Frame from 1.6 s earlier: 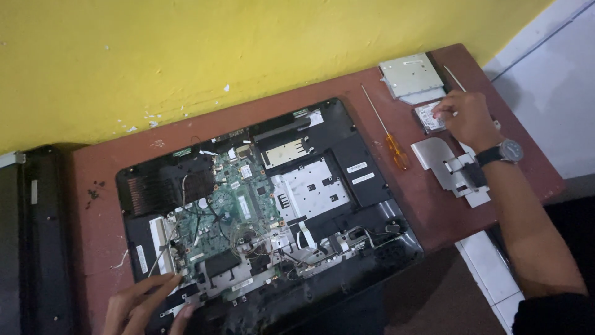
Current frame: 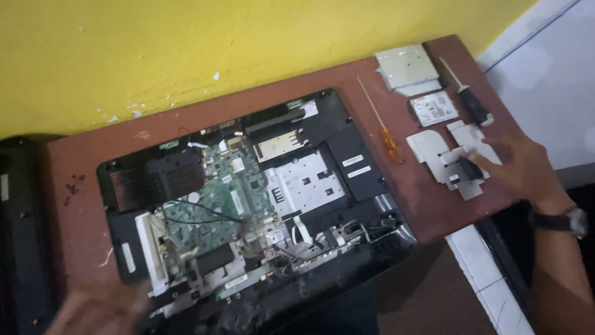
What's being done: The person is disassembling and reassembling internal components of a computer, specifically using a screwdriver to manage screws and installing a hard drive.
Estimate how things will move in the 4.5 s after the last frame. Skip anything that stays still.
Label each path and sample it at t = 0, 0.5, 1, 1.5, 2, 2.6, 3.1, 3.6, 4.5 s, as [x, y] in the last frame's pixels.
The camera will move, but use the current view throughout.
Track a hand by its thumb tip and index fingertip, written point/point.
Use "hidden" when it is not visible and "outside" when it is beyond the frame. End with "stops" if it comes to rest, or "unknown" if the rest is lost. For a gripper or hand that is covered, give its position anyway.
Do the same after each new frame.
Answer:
silver metal heatsink plate with black pad: [454, 159] [438, 157] [414, 155] [216, 194] [183, 205] [183, 204] [183, 204] stops
bundle of thin coloured wires: [253, 236] [253, 236] [253, 251] [269, 303] [225, 323] [276, 273] [256, 287] stops

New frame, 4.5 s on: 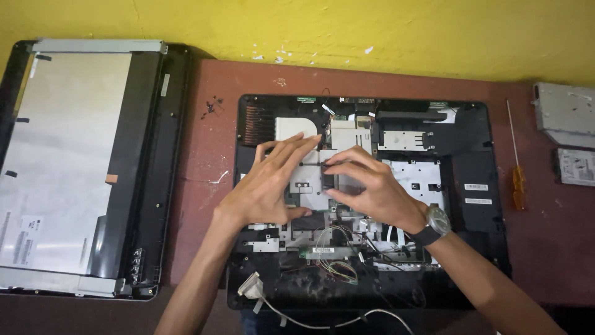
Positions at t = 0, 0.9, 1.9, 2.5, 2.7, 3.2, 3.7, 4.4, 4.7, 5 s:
silver metal heatsink plate with black pad: [319, 160] [319, 163] [335, 163] stops
orange-handled screwdriver: [517, 164] [517, 164] [517, 164] [515, 194] [514, 205] [380, 176] [385, 165] [396, 142] [373, 184] [376, 186]
left hand: [308, 218]/[320, 144] [308, 218]/[322, 147] [312, 197]/[348, 180] [317, 204]/[341, 195] [322, 201]/[343, 194] stops
right hand: [330, 193]/[326, 175] [329, 193]/[327, 176] [515, 187]/[545, 190] [524, 232]/[517, 237] [484, 236]/[482, 245] [387, 180]/[419, 142] [398, 162]/[434, 126] [406, 128]/[441, 93] [371, 205]/[385, 167] [376, 205]/[392, 181]

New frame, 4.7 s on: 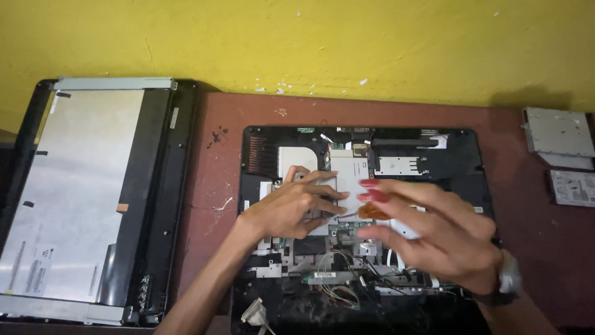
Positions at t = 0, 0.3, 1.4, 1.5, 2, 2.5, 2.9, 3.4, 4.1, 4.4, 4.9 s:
orange-handled screwdriver: [366, 212] [368, 215] [372, 217] [372, 220] [371, 220] [369, 218] [371, 219] [365, 218] [366, 220] [370, 222] [370, 225]
right hand: [368, 229]/[378, 194] [371, 230]/[385, 208] [385, 236]/[379, 220] [374, 242]/[379, 224] [394, 243]/[389, 235] [372, 238]/[381, 224] [374, 239]/[385, 222] [387, 236]/[384, 229] [388, 235]/[380, 221] [387, 240]/[384, 217] [371, 241]/[390, 234]

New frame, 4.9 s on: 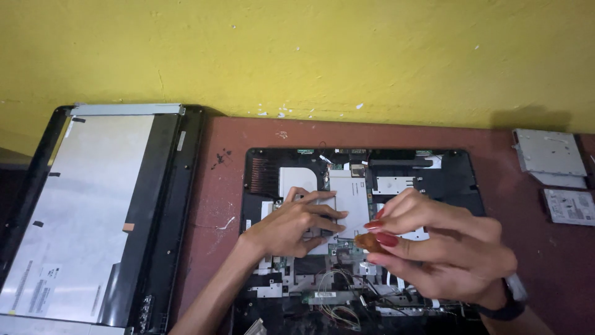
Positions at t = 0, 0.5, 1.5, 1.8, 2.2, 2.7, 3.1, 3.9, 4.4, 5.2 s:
silver metal heatsink plate with black pad: [329, 203] [329, 203] [330, 203] [330, 203] [330, 203] [331, 202] [330, 205] [328, 206] [329, 208] [315, 213]
orange-handled screwdriver: [363, 241] [364, 241] [362, 240] [362, 242] [361, 244] [362, 238] [353, 231] [345, 228] [341, 240] [340, 243]
left hand: [324, 242]/[343, 233] [325, 242]/[343, 234] [322, 244]/[343, 234] [321, 244]/[345, 233] [320, 247]/[345, 231] [310, 241]/[347, 225] [326, 242]/[335, 239] [320, 239]/[335, 241] [310, 244]/[337, 239] [306, 234]/[340, 207]
right hand: [365, 257]/[383, 250] [368, 260]/[377, 247] [381, 261]/[384, 258] [381, 263]/[380, 250] [384, 265]/[384, 263] [369, 252]/[376, 243] [367, 239]/[374, 225] [356, 229]/[362, 216] [358, 242]/[359, 238] [361, 238]/[361, 246]

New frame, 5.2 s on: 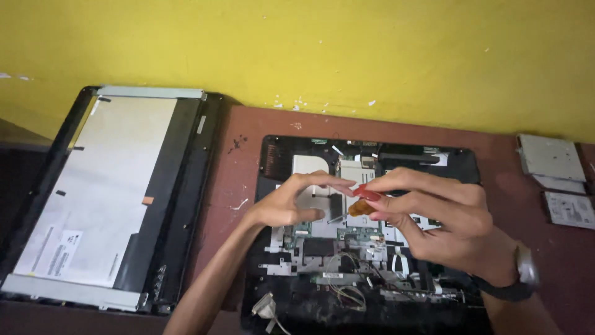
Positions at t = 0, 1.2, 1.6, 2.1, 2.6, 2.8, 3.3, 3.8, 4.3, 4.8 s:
left hand: [316, 214]/[351, 189] [318, 238]/[330, 186] [340, 217]/[343, 153] [370, 216]/[370, 156] [361, 221]/[365, 150] [364, 228]/[363, 200] [364, 226]/[370, 216] [295, 201]/[311, 160] [310, 173]/[307, 143] [312, 169]/[307, 146]
right hand: [376, 206]/[376, 212] [401, 226]/[373, 199] [361, 220]/[376, 193] [378, 206]/[397, 199] [415, 203]/[379, 190] [414, 203]/[374, 190] [412, 226]/[383, 209] [368, 212]/[367, 178] [422, 189]/[364, 193] [418, 201]/[380, 198]

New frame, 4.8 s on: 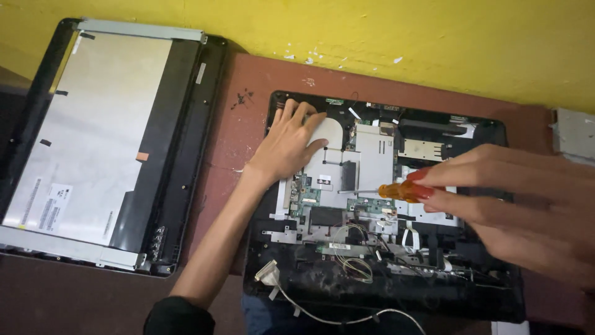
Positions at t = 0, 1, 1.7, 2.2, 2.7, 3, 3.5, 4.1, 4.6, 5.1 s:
orange-handled screwdriver: [387, 191] [382, 179] [400, 182] [397, 180] [423, 151] [409, 145] [409, 128] [404, 128] [399, 133] [402, 128]
left hand: [327, 141]/[324, 113] [391, 203]/[400, 150] [392, 204]/[409, 187] [389, 202]/[401, 186] [348, 198]/[345, 175] [348, 199]/[341, 179] [347, 202]/[342, 178] [347, 202]/[348, 175] [408, 156]/[414, 69] [420, 149]/[441, 47]
right hand: [471, 195]/[424, 189] [378, 199]/[433, 181] [428, 200]/[416, 163] [398, 208]/[412, 163] [445, 155]/[463, 108] [428, 148]/[434, 100] [425, 118]/[450, 76] [415, 125]/[435, 78] [407, 118]/[467, 124] [453, 103]/[423, 114]

